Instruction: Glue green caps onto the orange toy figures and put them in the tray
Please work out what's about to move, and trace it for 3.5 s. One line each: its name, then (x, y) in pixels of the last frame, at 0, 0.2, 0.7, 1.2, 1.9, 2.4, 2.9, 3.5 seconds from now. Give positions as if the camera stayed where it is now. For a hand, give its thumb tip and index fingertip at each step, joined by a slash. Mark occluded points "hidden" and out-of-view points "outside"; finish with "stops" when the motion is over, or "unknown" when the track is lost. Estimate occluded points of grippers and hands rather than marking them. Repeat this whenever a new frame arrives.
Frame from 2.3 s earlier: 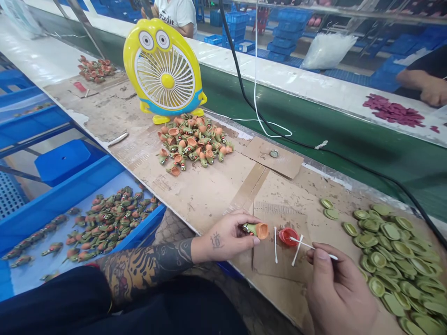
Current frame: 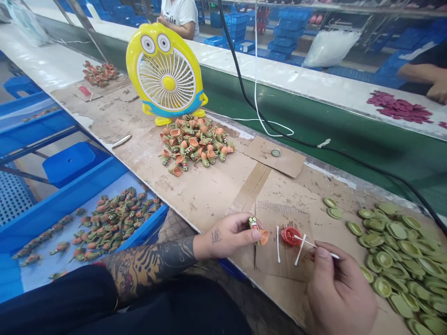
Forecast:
orange and green toy figure: (259, 232) (259, 233) (258, 235) (258, 234) (258, 232) (259, 232) (268, 248) (268, 255)
green oval cap: (365, 274) (365, 274) (365, 274) (365, 274) (365, 274) (362, 308) hidden (283, 270)
white cotton swab: (316, 247) (311, 256) (289, 246) (327, 258) (322, 262) stops
left hand: (266, 235)/(262, 235) (266, 235)/(261, 237) (264, 235)/(262, 241) (263, 235)/(261, 238) (264, 234)/(259, 236) (267, 235)/(261, 238) (277, 271)/(273, 241) (275, 297)/(275, 252)
right hand: (319, 249)/(314, 247) (317, 257)/(310, 254) (299, 253)/(293, 247) (332, 263)/(329, 260) (358, 274)/(351, 261) (354, 321)/(361, 306) (307, 285)/(315, 272) (280, 270)/(282, 254)

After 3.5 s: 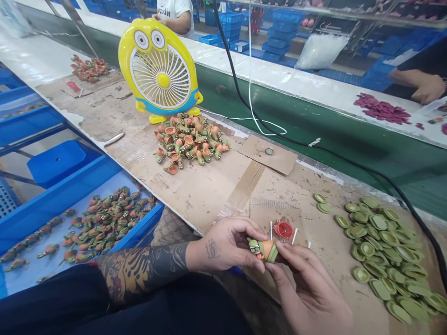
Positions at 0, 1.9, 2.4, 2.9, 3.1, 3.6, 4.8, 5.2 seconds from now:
orange and green toy figure: (261, 248) (100, 202) hidden hidden hidden hidden hidden hidden
orange and green toy figure: (171, 168) (171, 168) (171, 168) (177, 173) (221, 200) (249, 216) (254, 229) (254, 229)
white cotton swab: (309, 245) (309, 245) (323, 254) (338, 265) (306, 239) (293, 232) (274, 240) (272, 238)
left hand: (267, 286)/(268, 245) (122, 197)/(112, 204) (131, 171)/(132, 169) (187, 177)/(183, 159) (231, 210)/(221, 191) (250, 214)/(250, 210) (265, 237)/(258, 228) (264, 237)/(259, 228)
right hand: (273, 261)/(274, 247) (305, 260)/(309, 258) unknown

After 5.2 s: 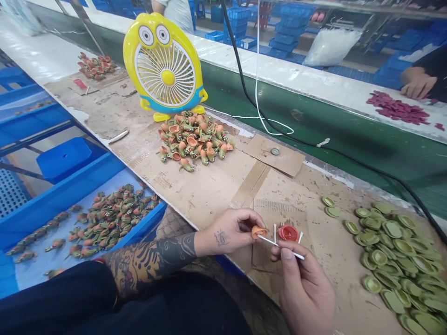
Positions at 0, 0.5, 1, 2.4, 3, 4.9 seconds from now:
orange and green toy figure: (258, 232) (259, 231) (254, 223) (256, 229) (255, 220) (247, 226)
white cotton swab: (281, 247) (288, 247) (304, 244) (289, 243) (302, 240) (307, 256)
left hand: (269, 241)/(263, 232) (264, 243)/(268, 230) (257, 233)/(266, 216) (263, 239)/(266, 227) (262, 231)/(258, 221) (248, 228)/(251, 213)
right hand: (282, 249)/(277, 246) (286, 251)/(282, 245) (304, 246)/(302, 243) (291, 248)/(287, 242) (302, 242)/(299, 240) (311, 234)/(315, 228)

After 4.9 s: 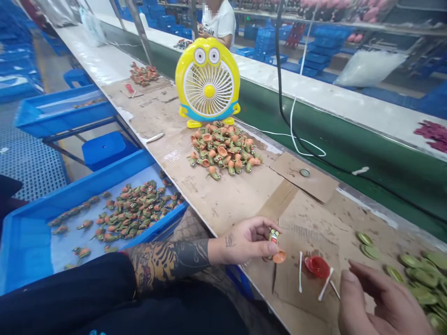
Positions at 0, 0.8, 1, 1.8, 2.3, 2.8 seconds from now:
orange and green toy figure: (277, 248) (275, 254) (276, 253) (311, 282) (308, 291) (304, 289)
green oval cap: (371, 251) (380, 257) (394, 301) (333, 305) (320, 299) (317, 297)
left hand: (282, 250)/(279, 234) (280, 255)/(279, 239) (280, 255)/(279, 240) (324, 312)/(317, 278) outside/(317, 292) outside/(306, 291)
right hand: (351, 272)/(354, 265) (367, 254)/(367, 248) (397, 308)/(402, 299) (334, 320)/(353, 311) (320, 312)/(325, 302) (322, 315)/(321, 303)

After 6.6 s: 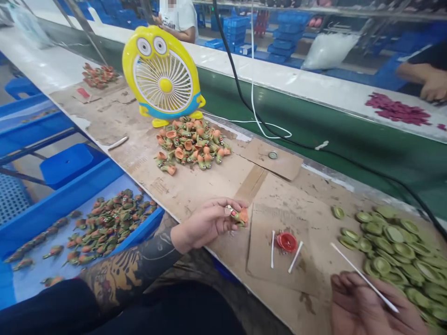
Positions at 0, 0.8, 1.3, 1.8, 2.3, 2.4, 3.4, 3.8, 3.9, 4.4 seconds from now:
orange and green toy figure: (240, 216) (268, 250) (262, 243) (260, 239) (258, 239) (257, 241) (258, 245) (261, 243) (262, 243) (257, 236)
white cotton swab: (364, 277) (302, 229) (331, 249) (300, 247) (305, 250) (311, 256) (287, 260) (298, 260) (298, 260) (304, 250)
left hand: (236, 213)/(241, 211) (268, 261)/(271, 242) (262, 259)/(262, 238) (268, 258)/(270, 237) (268, 256)/(266, 236) (269, 258)/(265, 240) (270, 256)/(270, 246) (273, 258)/(271, 242) (272, 258)/(272, 242) (263, 249)/(271, 232)
right hand: (357, 285)/(368, 284) (299, 223)/(305, 218) (333, 247)/(341, 246) (302, 250)/(302, 248) (310, 259)/(311, 256) (312, 261)/(313, 257) (291, 261)/(296, 262) (300, 263)/(307, 264) (299, 262)/(307, 264) (305, 252)/(307, 251)

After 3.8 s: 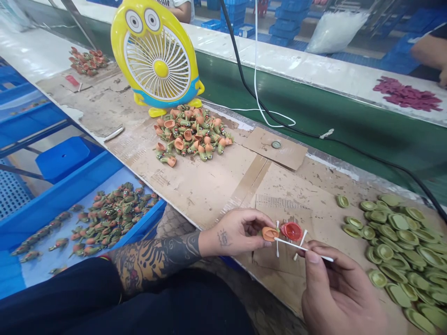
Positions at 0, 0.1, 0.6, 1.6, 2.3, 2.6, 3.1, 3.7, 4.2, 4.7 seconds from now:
orange and green toy figure: (269, 234) (270, 233) (263, 226) (266, 228) (262, 223) (265, 225) (267, 228) stops
white cotton swab: (304, 248) (304, 249) (308, 239) (300, 243) (305, 236) (302, 238) (299, 241) (300, 240) (346, 258) (325, 263)
left hand: (278, 248)/(276, 232) (277, 247)/(277, 231) (267, 239)/(276, 221) (272, 239)/(276, 227) (270, 226)/(267, 218) (276, 243)/(274, 222) (275, 245)/(274, 226) (277, 242)/(270, 229) stops
right hand: (307, 251)/(313, 252) (306, 251)/(314, 252) (310, 241)/(311, 239) (304, 248)/(308, 247) (307, 239)/(307, 237) unknown

